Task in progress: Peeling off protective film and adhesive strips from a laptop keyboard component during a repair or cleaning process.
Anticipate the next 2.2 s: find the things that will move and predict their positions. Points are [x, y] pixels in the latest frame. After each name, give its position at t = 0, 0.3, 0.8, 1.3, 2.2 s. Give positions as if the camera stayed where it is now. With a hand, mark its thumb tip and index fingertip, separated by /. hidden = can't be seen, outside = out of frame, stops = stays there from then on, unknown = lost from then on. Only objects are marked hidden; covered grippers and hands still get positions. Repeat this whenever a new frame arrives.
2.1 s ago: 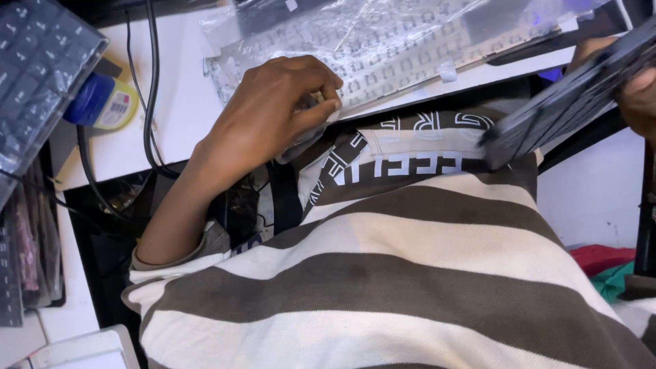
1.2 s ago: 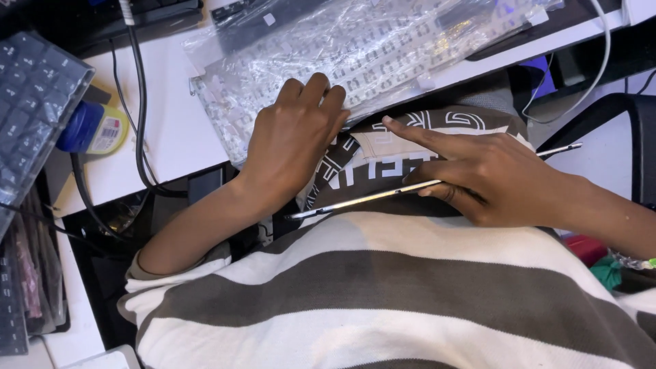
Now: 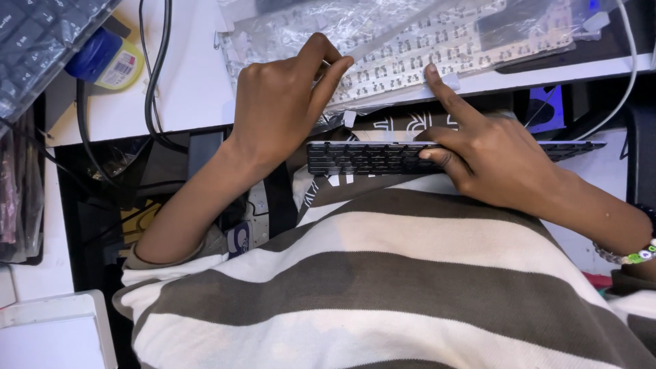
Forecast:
laptop keyboard with silver back and black ribbon cable: [446, 156] [459, 177] [465, 209] [462, 171] [472, 94]
clear plastic sleeve with white tape tabs: [410, 41] [419, 46] [429, 52] [428, 54] [414, 58]
left hand: [349, 66]/[329, 65] [357, 63]/[334, 67] [386, 81]/[361, 90] [393, 112]/[373, 106] [241, 124]/[285, 114]
right hand: [430, 155]/[435, 150] [444, 183]/[438, 178] [474, 253]/[463, 227] [456, 203]/[454, 183] [471, 116]/[468, 105]

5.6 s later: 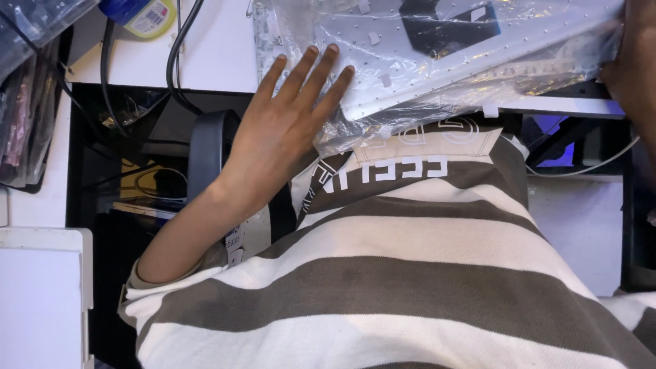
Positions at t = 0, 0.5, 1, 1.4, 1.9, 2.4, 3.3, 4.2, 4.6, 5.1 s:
laptop keyboard with silver back and black ribbon cable: [461, 43] [458, 42] [461, 42] [457, 46] [454, 44] [453, 38] [438, 29] [459, 22] [464, 20] [428, 38]
clear plastic sleeve with white tape tabs: [451, 62] [447, 58] [450, 58] [447, 62] [446, 58] [443, 54] [433, 51] [447, 40] [451, 38] [431, 56]
left hand: [299, 127]/[351, 72] [317, 93]/[339, 70] [319, 123]/[348, 61] [321, 117]/[324, 66] [321, 101]/[319, 66] [329, 126]/[318, 52] [338, 136]/[328, 95] [335, 123]/[318, 65] [353, 158]/[336, 76] [349, 116]/[376, 81]
right hand: [620, 65]/[621, 24] [594, 27]/[596, 3] [584, 24]/outside [581, 30]/[600, 8] [569, 35]/outside [524, 50]/outside [464, 49]/outside [478, 44]/[485, 29] [510, 30]/[512, 21] [503, 80]/[516, 36]

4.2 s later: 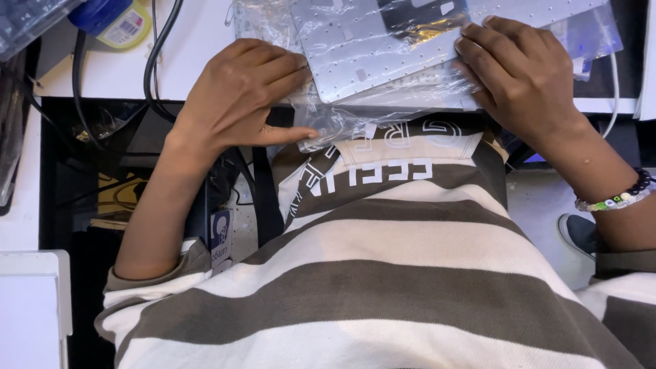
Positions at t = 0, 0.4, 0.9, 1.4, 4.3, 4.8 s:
laptop keyboard with silver back and black ribbon cable: [436, 36] [441, 34] [407, 51] [396, 53] [369, 5] [374, 20]
clear plastic sleeve with white tape tabs: [425, 53] [429, 52] [411, 68] [403, 71] [377, 30] [380, 46]
left hand: [321, 136]/[302, 79] [340, 170]/[320, 90] [334, 128]/[359, 93] [333, 116]/[379, 91] [330, 98]/[355, 79] [355, 129]/[352, 132]
right hand: [455, 56]/[461, 42] [485, 43]/[486, 34] [480, 89]/[490, 47] [463, 122]/[483, 72] unknown

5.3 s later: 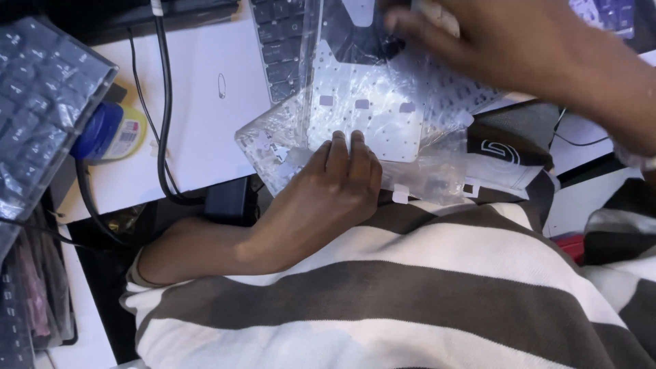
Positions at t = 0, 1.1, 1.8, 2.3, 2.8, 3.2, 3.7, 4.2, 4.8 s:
laptop keyboard with silver back and black ribbon cable: [367, 72] [373, 99] [374, 106] [380, 105] [381, 101] [380, 98] [384, 101] [382, 104] [378, 101]
clear plastic sleeve with white tape tabs: [383, 94] [385, 109] [383, 112] [389, 112] stops
left hand: [340, 155]/[358, 147] [333, 175]/[351, 159] [343, 160]/[344, 140] [342, 161]/[333, 110] [326, 155]/[337, 121] [328, 156]/[350, 139] [338, 155]/[363, 147] [352, 163]/[362, 147] [324, 156]/[351, 142]

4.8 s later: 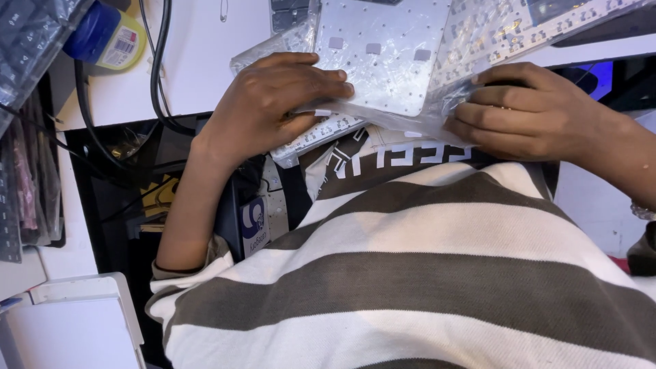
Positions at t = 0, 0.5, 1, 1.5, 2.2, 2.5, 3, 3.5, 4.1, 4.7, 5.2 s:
left hand: [318, 104]/[346, 91] [319, 105]/[345, 89] [316, 106]/[344, 89] [327, 110]/[345, 89] [335, 110]/[347, 91] [334, 110]/[347, 88] [333, 95]/[341, 80] [340, 81]/[343, 77] [341, 81]/[343, 75] [343, 91]/[343, 63] [324, 69]/[322, 64]
right hand: [460, 126]/[454, 123] [478, 157]/[494, 152] [460, 149]/[473, 143] [466, 153]/[480, 149] [469, 166]/[481, 155] [479, 163]/[494, 153] [416, 129]/[420, 101] [413, 100]/[415, 54] [416, 84]/[423, 64] [415, 78]/[432, 60] [415, 81]/[429, 53]

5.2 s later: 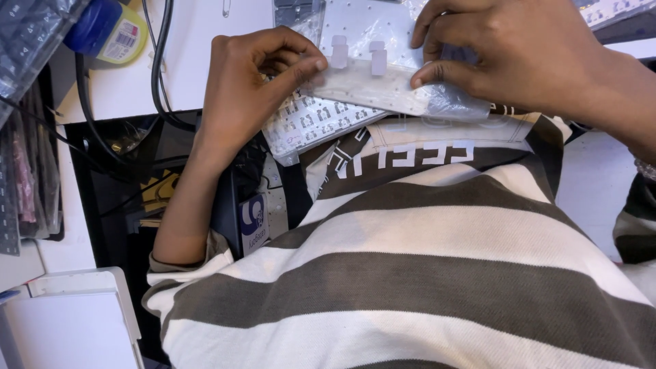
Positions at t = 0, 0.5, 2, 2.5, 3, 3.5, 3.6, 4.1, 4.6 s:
left hand: [326, 63]/[323, 59] [325, 47]/[311, 55] [365, 142]/[400, 93] [361, 141]/[400, 96] [361, 137]/[400, 93] [369, 130]/[402, 89] [372, 128]/[404, 91] stops
right hand: [418, 78]/[433, 50] [418, 76]/[430, 46] [419, 63]/[430, 43] [418, 63]/[433, 46] [416, 59]/[439, 52] stops

